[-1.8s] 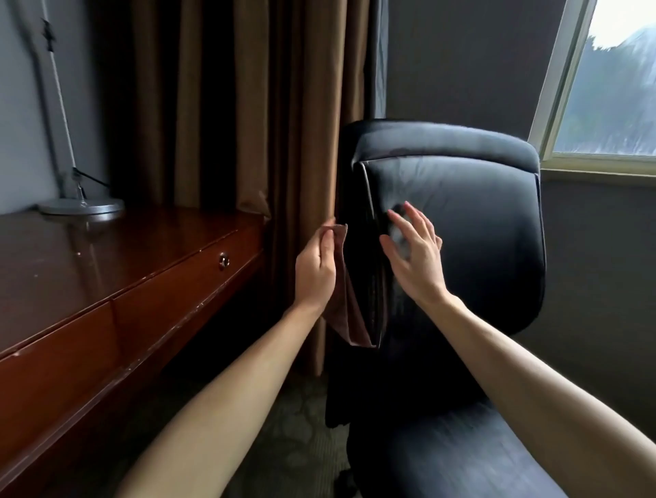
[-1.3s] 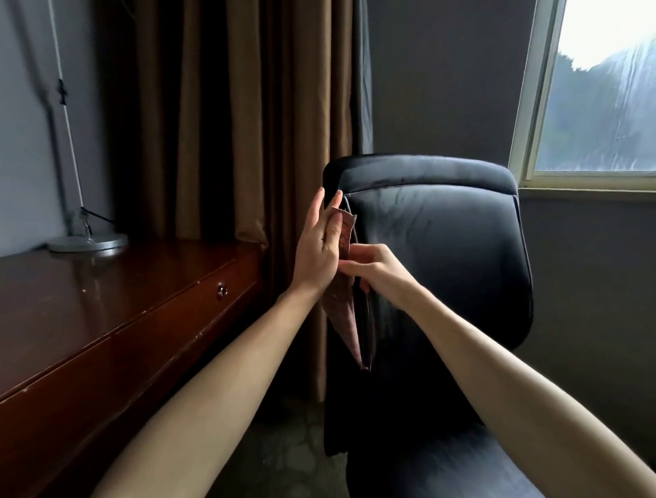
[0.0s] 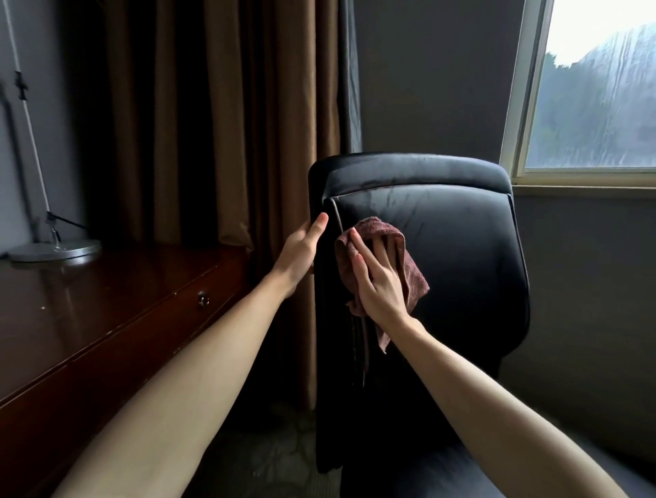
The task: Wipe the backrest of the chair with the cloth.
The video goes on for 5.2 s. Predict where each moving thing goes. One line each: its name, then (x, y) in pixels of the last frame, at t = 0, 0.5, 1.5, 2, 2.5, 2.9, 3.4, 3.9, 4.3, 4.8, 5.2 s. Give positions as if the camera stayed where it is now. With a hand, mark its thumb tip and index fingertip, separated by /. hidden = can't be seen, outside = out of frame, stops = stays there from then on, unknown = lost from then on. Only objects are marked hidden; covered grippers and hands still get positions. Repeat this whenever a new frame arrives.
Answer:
reddish-brown cloth: (383, 272) (381, 265) (386, 278) (385, 267) (376, 244) (375, 267) (377, 288) (374, 273) (386, 378) (387, 382) (399, 333)
left hand: (325, 217)/(328, 217) (329, 208)/(332, 220) (357, 244)/(333, 222) (354, 247)/(333, 222) (333, 229)/(338, 223) (325, 215)/(327, 222) (321, 222)/(325, 223) (325, 248)/(319, 240) (330, 249)/(319, 242) (332, 247)/(323, 242) (333, 248)/(327, 240)
right hand: (356, 252)/(351, 229) (357, 221)/(365, 224) (363, 246)/(371, 227) (363, 245)/(372, 231) (341, 219)/(357, 188) (340, 253)/(341, 218) (345, 270)/(349, 237) (345, 251)/(347, 219) (363, 375)/(373, 338) (371, 373)/(381, 340) (378, 313)/(383, 285)

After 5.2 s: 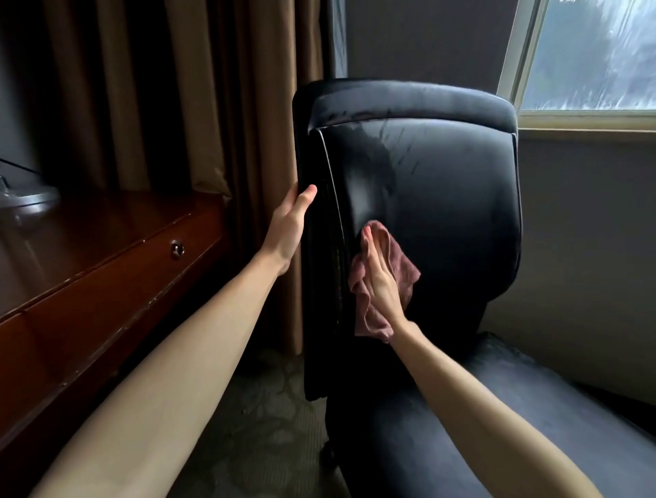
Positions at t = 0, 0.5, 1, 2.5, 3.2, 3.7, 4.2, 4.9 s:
reddish-brown cloth: (383, 277) (380, 255) (370, 218) (372, 260) (363, 207) (364, 199) (360, 146) (371, 115)
left hand: (315, 187)/(308, 180) (315, 187)/(307, 179) (309, 183)/(303, 177) (308, 136)/(299, 137) (308, 180)/(305, 183) (309, 180)/(305, 181) (299, 136)/(317, 162) (346, 53)/(347, 85)
right hand: (362, 258)/(368, 229) (352, 233)/(358, 202) (340, 200)/(338, 166) (347, 249)/(347, 216) (335, 189)/(333, 155) (334, 180)/(332, 147) (336, 130)/(343, 101) (366, 98)/(377, 88)

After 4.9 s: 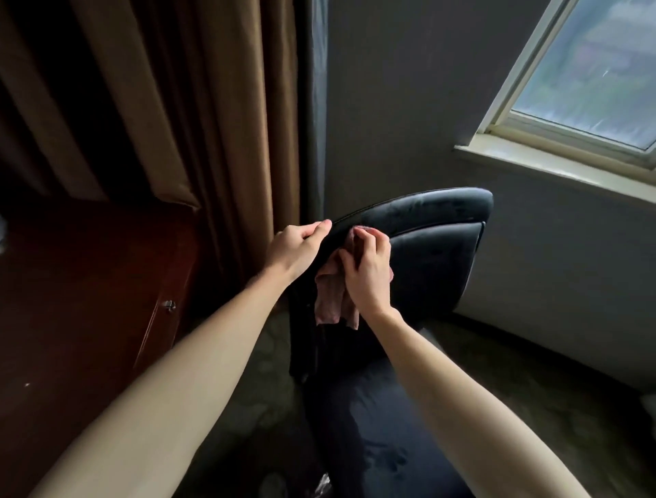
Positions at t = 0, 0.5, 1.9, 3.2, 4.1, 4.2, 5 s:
reddish-brown cloth: (346, 275) (348, 282) (367, 272) (403, 256) (423, 251) (431, 251) (472, 249)
left hand: (328, 221)/(327, 237) (352, 201)/(346, 221) (352, 204)/(345, 216) (385, 194)/(372, 199) (429, 192)/(420, 181) (428, 195)/(419, 184) (424, 195)/(417, 186)
right hand: (344, 253)/(355, 232) (350, 255)/(354, 247) (366, 246)/(374, 238) (382, 247)/(393, 230) (415, 232)/(440, 226) (431, 229)/(456, 226) (479, 226)/(499, 228)

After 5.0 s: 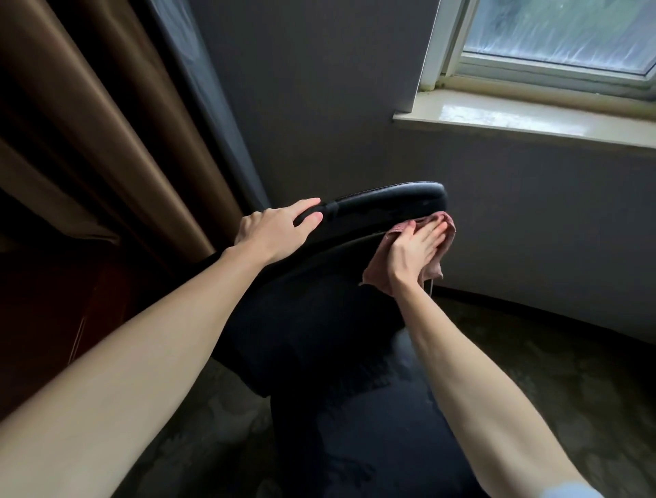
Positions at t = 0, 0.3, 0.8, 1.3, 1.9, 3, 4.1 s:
reddish-brown cloth: (410, 253) (346, 271) (390, 231) (418, 217) (453, 230) (539, 260) (525, 263)
left hand: (317, 211)/(316, 195) (314, 212)/(312, 195) (316, 211)/(315, 196) (321, 211)/(320, 196) (376, 211)/(376, 178) (497, 220)/(456, 185) (489, 254)/(469, 230)
right hand: (413, 225)/(441, 221) (316, 253)/(347, 236) (362, 212)/(382, 185) (415, 182)/(403, 183) (455, 193)/(448, 183) (534, 237)/(540, 205) (536, 238)/(538, 208)

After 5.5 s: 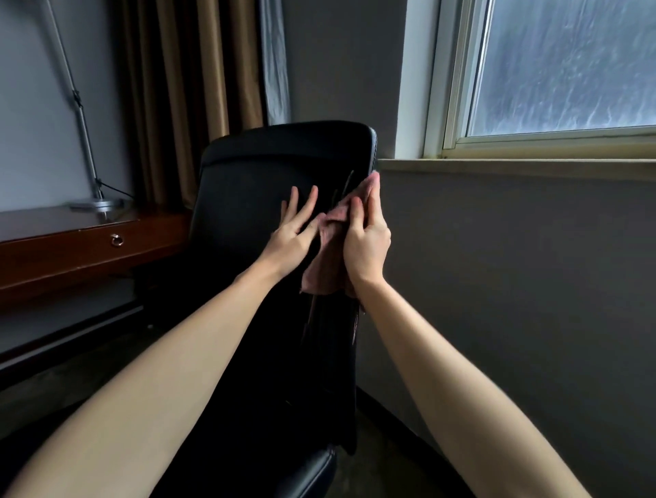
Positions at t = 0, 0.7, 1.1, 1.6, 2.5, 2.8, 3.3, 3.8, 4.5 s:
reddish-brown cloth: (336, 241) (335, 305) (341, 264) (338, 319) (337, 332) (339, 259) (347, 384) (363, 332) (307, 293)
left hand: (324, 215)/(319, 185) (328, 214)/(318, 186) (331, 217)/(321, 189) (333, 223)/(319, 193) (326, 215)/(322, 194) (325, 216)/(319, 194) (328, 223)/(314, 194) (330, 264)/(326, 250) (292, 246)/(290, 245)
right hand: (358, 201)/(377, 174) (348, 264)/(368, 237) (357, 216)/(373, 190) (354, 280)/(366, 254) (347, 289)/(359, 262) (353, 211)/(366, 192) (348, 339)/(344, 326) (355, 282)/(358, 291) (315, 228)/(319, 233)

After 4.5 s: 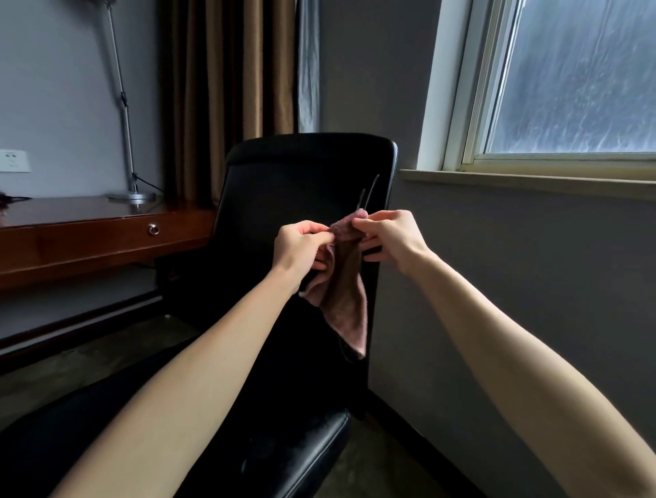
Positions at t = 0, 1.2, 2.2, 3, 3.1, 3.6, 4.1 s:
reddish-brown cloth: (342, 277) (334, 211) (334, 215) (321, 296) (323, 289) (333, 234) (316, 321)
left hand: (332, 236)/(331, 235) (367, 188)/(355, 174) (356, 201)/(362, 185) (337, 301)/(335, 276) (341, 293)/(337, 268) (353, 233)/(357, 213) (331, 327)/(331, 302)
right hand: (354, 221)/(356, 226) (388, 216)/(379, 213) (381, 224)/(383, 215) (376, 241)/(382, 227) (376, 241)/(382, 227) (375, 242)/(381, 230) (374, 242)/(379, 234)

